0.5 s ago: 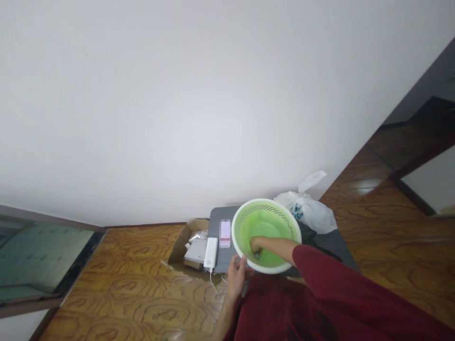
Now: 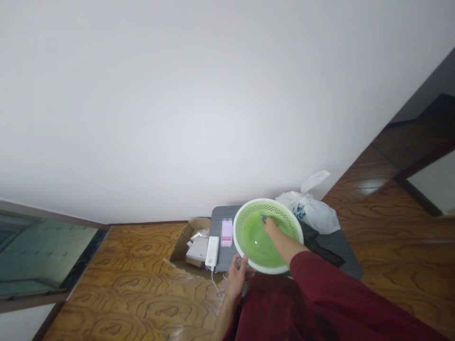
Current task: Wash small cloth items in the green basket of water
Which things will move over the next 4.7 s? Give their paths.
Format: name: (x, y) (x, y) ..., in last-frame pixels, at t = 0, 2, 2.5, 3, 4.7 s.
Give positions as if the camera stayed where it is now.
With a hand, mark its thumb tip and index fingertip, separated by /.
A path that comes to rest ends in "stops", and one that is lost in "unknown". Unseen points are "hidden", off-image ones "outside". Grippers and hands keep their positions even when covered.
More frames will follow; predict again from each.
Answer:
small grey-blue cloth: (264, 220) (256, 247) (256, 240) (256, 234) (258, 232)
right hand: (269, 225)/(270, 225) (257, 238)/(260, 237) unknown

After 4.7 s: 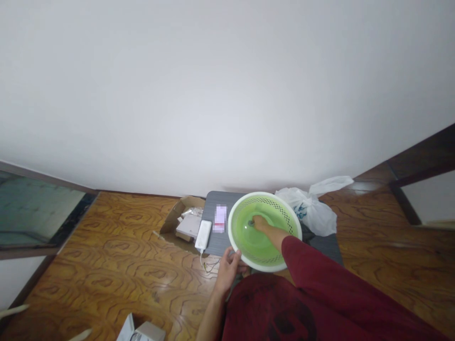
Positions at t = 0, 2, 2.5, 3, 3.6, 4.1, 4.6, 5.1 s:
small grey-blue cloth: (252, 223) (242, 230) (251, 229) (238, 228) (238, 199) (237, 203) (231, 240) (258, 259)
left hand: (241, 250)/(240, 250) (239, 247)/(236, 245) (237, 240)/(236, 240) unknown
right hand: (252, 219)/(250, 222) (238, 225)/(239, 225) (257, 233)/(253, 230) (242, 229)/(235, 226) (244, 203)/(237, 199) (242, 207)/(236, 203) (236, 243)/(231, 242) (263, 266)/(253, 260)

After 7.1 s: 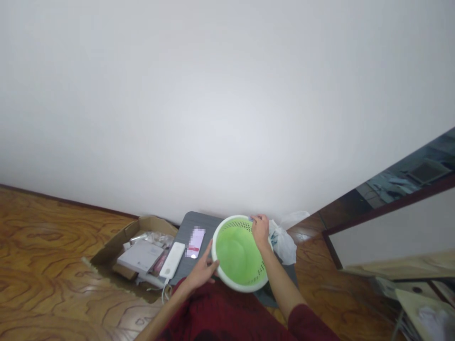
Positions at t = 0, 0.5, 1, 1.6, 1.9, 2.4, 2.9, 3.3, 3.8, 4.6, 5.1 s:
small grey-blue cloth: (253, 220) (229, 218) (253, 221) (227, 219) (221, 223) (263, 226) (269, 267) (248, 283) (231, 281) (225, 272) (219, 270)
left hand: (223, 260)/(211, 242) (223, 258)/(210, 242) (223, 257)/(212, 243) (223, 257)/(211, 244) (224, 259)/(217, 251) (224, 259)/(217, 261) (223, 261)/(217, 262) (223, 261)/(217, 262) (220, 262)/(218, 263) (224, 278)/(220, 273) (227, 285)/(229, 276)
right hand: (255, 220)/(250, 217) (231, 218)/(225, 218) (257, 225)/(251, 220) (232, 223)/(225, 218) (227, 226)/(220, 222) (266, 230)/(259, 224) (277, 274)/(266, 265) (257, 290)/(244, 280) (240, 284)/(228, 280) (231, 273)/(221, 272) (218, 275)/(219, 276)

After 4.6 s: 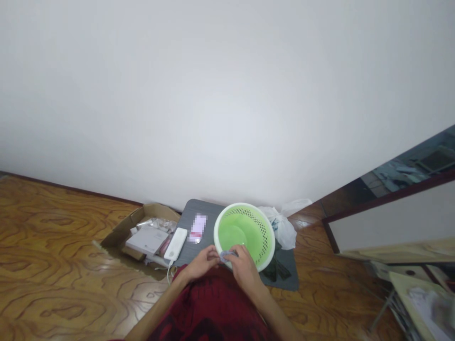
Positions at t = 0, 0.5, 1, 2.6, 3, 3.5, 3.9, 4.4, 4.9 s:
small grey-blue cloth: (225, 256) (220, 254) (214, 230) (279, 235) (268, 264) (238, 262) (262, 262) (266, 253) (265, 257)
left hand: (224, 261)/(220, 256) (227, 268)/(229, 259) (228, 263)/(226, 265) (226, 257)/(224, 258) (224, 255)/(222, 252) (225, 255)/(220, 253) (224, 255)/(220, 252) (223, 249)/(217, 250) (221, 247)/(210, 243)
right hand: (231, 257)/(221, 256) (219, 258)/(219, 259) (214, 236)/(216, 236) (281, 236)/(275, 231) (273, 269)/(266, 259) (243, 273)/(233, 263) (269, 269)/(258, 260) (274, 260)/(262, 253) (274, 262)/(262, 260)

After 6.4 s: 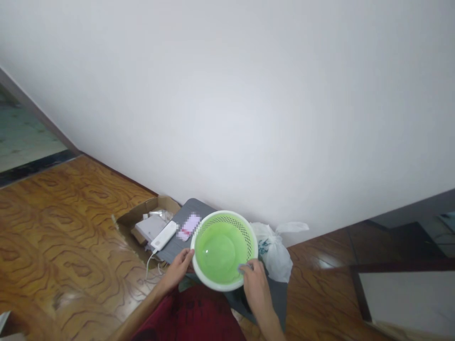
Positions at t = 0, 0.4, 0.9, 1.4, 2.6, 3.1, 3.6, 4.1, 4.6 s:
small grey-blue cloth: (243, 268) (206, 271) (206, 266) (219, 279) (224, 280) (218, 279) (249, 267) (247, 265) (239, 271)
right hand: (249, 271)/(238, 269) (210, 268)/(200, 268) (208, 264)/(200, 263) (225, 275)/(216, 275) (233, 276)/(222, 280) (225, 277)/(214, 281) (256, 271)/(248, 264) (254, 273)/(245, 266) (247, 275)/(237, 274)

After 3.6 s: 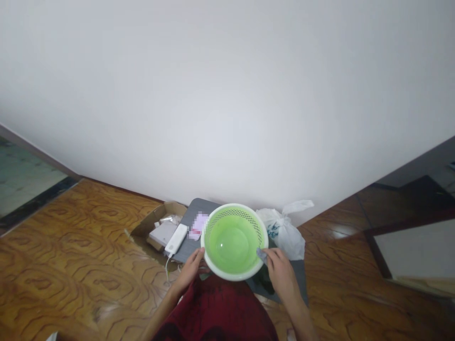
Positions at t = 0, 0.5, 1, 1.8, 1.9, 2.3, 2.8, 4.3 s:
small grey-blue cloth: (261, 253) (258, 252) (251, 259) (262, 241) (264, 238) (254, 261) (259, 244) (263, 247)
left hand: (207, 248)/(209, 252) (206, 248)/(213, 254) (206, 247)/(213, 256) (204, 247)/(214, 258) (204, 247)/(214, 257) (204, 247)/(214, 256) (205, 247)/(207, 253) (212, 216)/(211, 229)
right hand: (269, 256)/(260, 251) (267, 258)/(257, 253) (260, 261)/(250, 261) (269, 244)/(261, 242) (271, 240)/(264, 237) (261, 260)/(253, 262) (266, 247)/(258, 246) (269, 250)/(262, 247)

